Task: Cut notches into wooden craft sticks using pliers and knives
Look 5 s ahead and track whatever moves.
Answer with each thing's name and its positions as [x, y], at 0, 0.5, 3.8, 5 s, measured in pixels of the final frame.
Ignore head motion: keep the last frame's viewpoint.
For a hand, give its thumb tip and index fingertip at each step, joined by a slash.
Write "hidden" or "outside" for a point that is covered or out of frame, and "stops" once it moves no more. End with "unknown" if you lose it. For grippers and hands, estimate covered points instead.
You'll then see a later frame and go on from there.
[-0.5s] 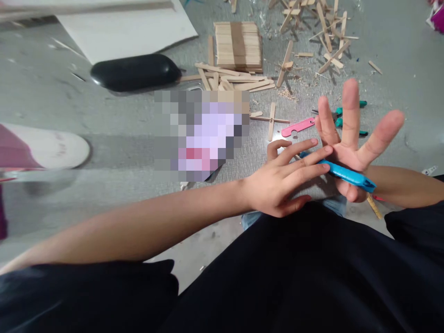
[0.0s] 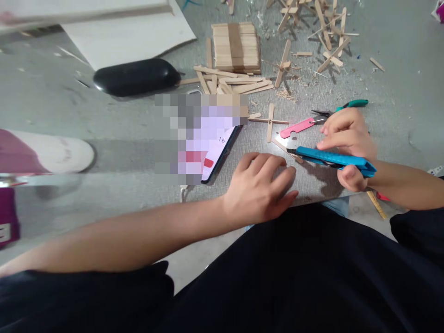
short wooden craft stick: [283, 148] [290, 150] [301, 154] [302, 153]
left hand: [294, 187]/[293, 171] [291, 194]/[300, 159] [294, 198]/[307, 169] [293, 199]/[302, 173]

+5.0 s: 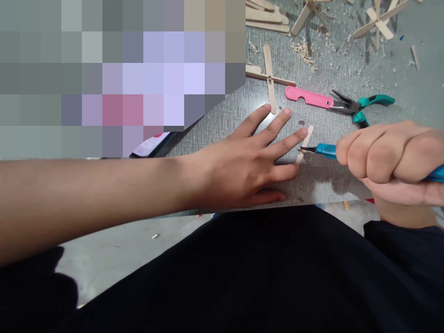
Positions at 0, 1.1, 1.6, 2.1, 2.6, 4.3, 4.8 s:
blue utility knife: [368, 159] [365, 159] [361, 167] [358, 163] [341, 182] hidden [385, 164]
short wooden craft stick: [305, 145] [305, 147] [304, 149] [302, 153] [301, 161] [300, 151] [300, 150]
craft stick and skewer cross: [270, 79] [270, 79] [270, 79] [268, 78] [266, 74] [268, 84] [263, 87]
left hand: [281, 195]/[298, 168] [281, 195]/[297, 173] [280, 195]/[293, 172] [283, 199]/[291, 176] [285, 199]/[290, 178] [276, 198]/[289, 174] [276, 198]/[290, 174]
right hand: outside/[411, 170] outside/[411, 181] outside/[414, 202] outside/[418, 191] outside/[404, 223] unknown

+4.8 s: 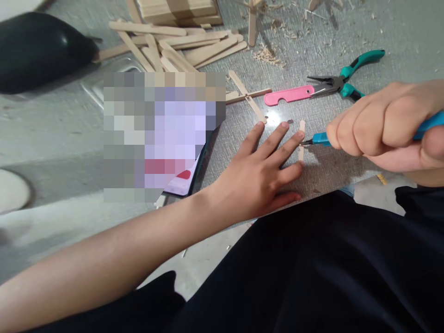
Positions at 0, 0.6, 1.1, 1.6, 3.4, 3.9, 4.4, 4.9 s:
blue utility knife: [371, 133] [365, 133] [364, 134] [361, 133] hidden hidden hidden [375, 148]
short wooden craft stick: [302, 142] [302, 143] [302, 143] [302, 143] [303, 156] [302, 152] [301, 142] [299, 152]
left hand: [296, 193]/[300, 168] [295, 193]/[300, 170] [295, 193]/[299, 170] [296, 194]/[299, 170] [296, 195]/[300, 177] [298, 199]/[301, 173] [295, 191]/[304, 166] [296, 190]/[314, 161]

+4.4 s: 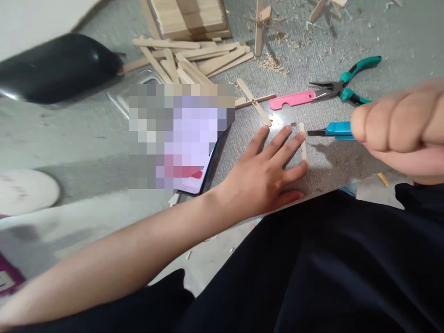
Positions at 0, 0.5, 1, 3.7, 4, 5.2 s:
blue utility knife: hidden [371, 146] [362, 146] hidden [339, 173] [339, 171]
short wooden craft stick: [303, 142] [302, 152] [301, 153] [299, 155] [297, 155] [297, 160]
left hand: [298, 190]/[306, 166] [299, 189]/[316, 161] [300, 189]/[315, 162] [303, 192]/[307, 166] stops

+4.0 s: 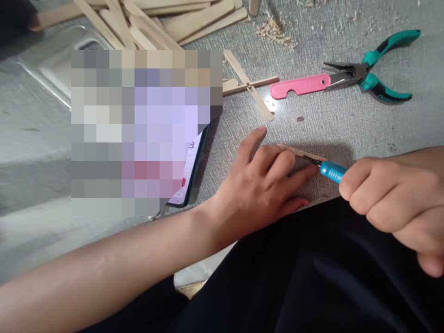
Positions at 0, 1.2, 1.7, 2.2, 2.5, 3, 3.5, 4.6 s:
blue utility knife: [357, 187] [355, 181] [352, 172] [353, 181] [371, 163] [381, 164] [393, 166] [380, 176]
left hand: [306, 195]/[315, 167] [307, 194]/[313, 170] [305, 194]/[315, 166] [307, 195]/[314, 168] [305, 195]/[321, 163] [307, 192]/[312, 165] [306, 193]/[322, 159] [306, 193]/[318, 164]
right hand: outside/[429, 232] [383, 263]/[439, 234] [375, 243]/[436, 214] [416, 297]/[424, 221] unknown

